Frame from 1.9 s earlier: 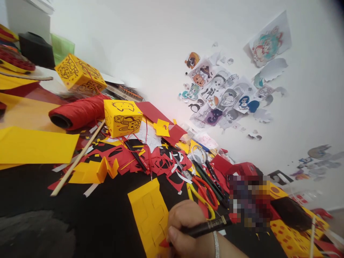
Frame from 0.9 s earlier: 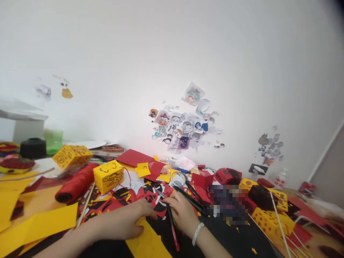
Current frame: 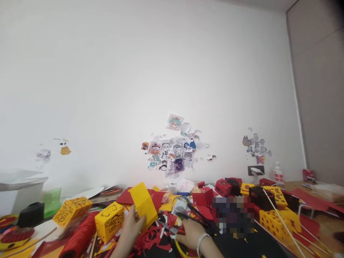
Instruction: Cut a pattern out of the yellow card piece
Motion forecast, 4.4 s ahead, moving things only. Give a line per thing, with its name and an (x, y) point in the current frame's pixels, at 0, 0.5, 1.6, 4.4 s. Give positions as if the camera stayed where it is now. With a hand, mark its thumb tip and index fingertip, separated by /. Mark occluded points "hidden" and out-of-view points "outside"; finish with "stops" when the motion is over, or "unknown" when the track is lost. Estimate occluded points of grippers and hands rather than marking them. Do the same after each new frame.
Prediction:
yellow card piece with drawn pattern: (144, 205) (142, 202) (112, 210) (132, 218)
scissors with red and yellow handles: (177, 237) (174, 237) (165, 240) (168, 228)
left hand: (147, 213)/(143, 208) (143, 213)/(144, 209) (130, 203)/(137, 218) (150, 210)/(149, 233)
right hand: (178, 238)/(182, 228) (181, 236)/(175, 231) outside/(157, 227) (164, 237)/(158, 225)

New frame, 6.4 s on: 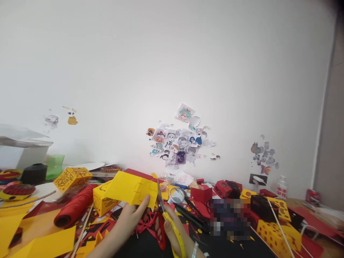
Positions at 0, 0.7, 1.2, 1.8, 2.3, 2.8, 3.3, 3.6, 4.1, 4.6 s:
yellow card piece with drawn pattern: (133, 190) (133, 186) (138, 180) (144, 180) stops
left hand: (154, 195)/(146, 212) (152, 193)/(144, 214) (154, 194)/(149, 207) (152, 198)/(148, 204) (153, 197)/(146, 205) (149, 192)/(146, 200) (148, 192)/(143, 202) (150, 193)/(146, 201) stops
right hand: (166, 223)/(156, 209) (163, 225)/(154, 215) (161, 222)/(154, 216) (161, 224)/(154, 215) (158, 229)/(153, 217) (161, 231)/(153, 218) (161, 234)/(153, 222) (163, 230)/(153, 219) (160, 232)/(153, 217) (159, 232)/(153, 218)

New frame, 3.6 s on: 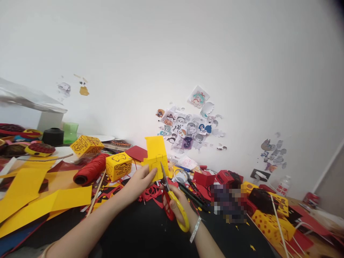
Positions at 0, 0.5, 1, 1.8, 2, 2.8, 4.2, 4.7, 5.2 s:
yellow card piece with drawn pattern: (157, 158) (157, 158) (156, 158) (157, 158) (157, 160) (153, 163) (152, 174) (152, 176) (152, 177)
left hand: (160, 169)/(155, 176) (162, 169)/(157, 176) (161, 169)/(156, 177) (158, 166)/(156, 174) (160, 168)/(155, 177) (154, 164)/(157, 178) (165, 177)/(164, 184) (165, 179)/(164, 190) (165, 180)/(164, 182)
right hand: (171, 202)/(160, 191) (169, 204)/(160, 190) (167, 204)/(160, 190) (168, 204)/(160, 191) (168, 202)/(161, 189) (168, 200)/(160, 196) (165, 192)/(161, 187) (164, 192)/(161, 187) (162, 192)/(160, 186)

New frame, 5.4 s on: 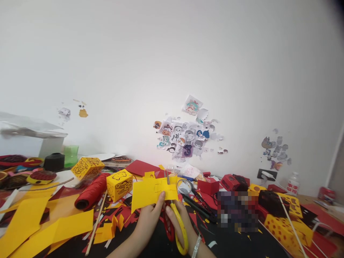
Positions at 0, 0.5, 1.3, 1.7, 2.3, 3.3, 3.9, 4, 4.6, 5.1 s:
yellow card piece with drawn pattern: (153, 191) (150, 186) (146, 177) (153, 180) (153, 183) (159, 179) (159, 181) (159, 181) (160, 182) (159, 179)
right hand: (165, 206)/(160, 198) (167, 207)/(163, 205) (172, 211)/(164, 207) (171, 208)/(164, 206) (167, 209)/(164, 206) (171, 217)/(165, 211) (168, 221)/(164, 214) (168, 222)/(164, 215) (166, 222)/(164, 213) (171, 210)/(165, 207)

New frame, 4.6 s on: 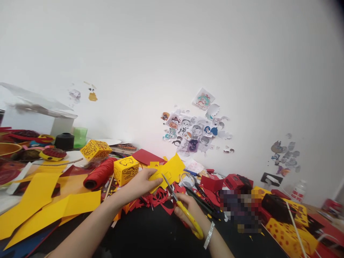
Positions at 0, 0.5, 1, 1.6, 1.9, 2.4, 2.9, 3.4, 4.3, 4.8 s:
left hand: (165, 179)/(156, 183) (170, 176)/(170, 183) (170, 172)/(169, 175) (172, 175)/(171, 180) (175, 179)/(172, 188) (175, 178)/(171, 189) (172, 176)/(168, 184) (172, 175)/(168, 182) (173, 176)/(170, 181) (175, 178)/(174, 178)
right hand: (172, 212)/(169, 202) (178, 201)/(171, 197) (177, 202)/(173, 203) (175, 205)/(173, 204) (176, 202)/(173, 202) (174, 203)/(175, 203) (174, 203)/(173, 202) (172, 202)/(173, 201) (171, 203)/(172, 202) (171, 197)/(171, 195)

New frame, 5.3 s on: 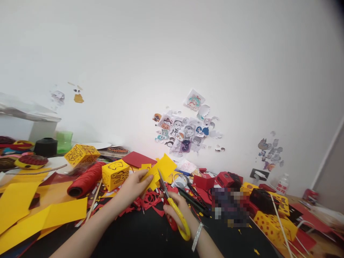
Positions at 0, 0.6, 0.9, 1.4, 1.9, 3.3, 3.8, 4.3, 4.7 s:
scissors with red and yellow handles: (170, 201) (169, 201) (169, 202) (171, 203) (171, 203) (176, 197) (169, 200) (172, 200) (176, 201)
left hand: (156, 176)/(149, 183) (156, 177)/(148, 185) (156, 178)/(147, 186) (156, 181)/(147, 187) (158, 181)/(149, 188) (161, 186)/(161, 179) (160, 182)/(157, 196) (155, 177)/(153, 185) (159, 183)/(149, 200)
right hand: (161, 208)/(161, 199) (159, 206)/(159, 195) (160, 206)/(159, 196) (162, 206)/(159, 193) (162, 207)/(160, 196) (168, 193)/(165, 193) (165, 202)/(159, 198) (165, 208)/(160, 197) (173, 209)/(163, 199)

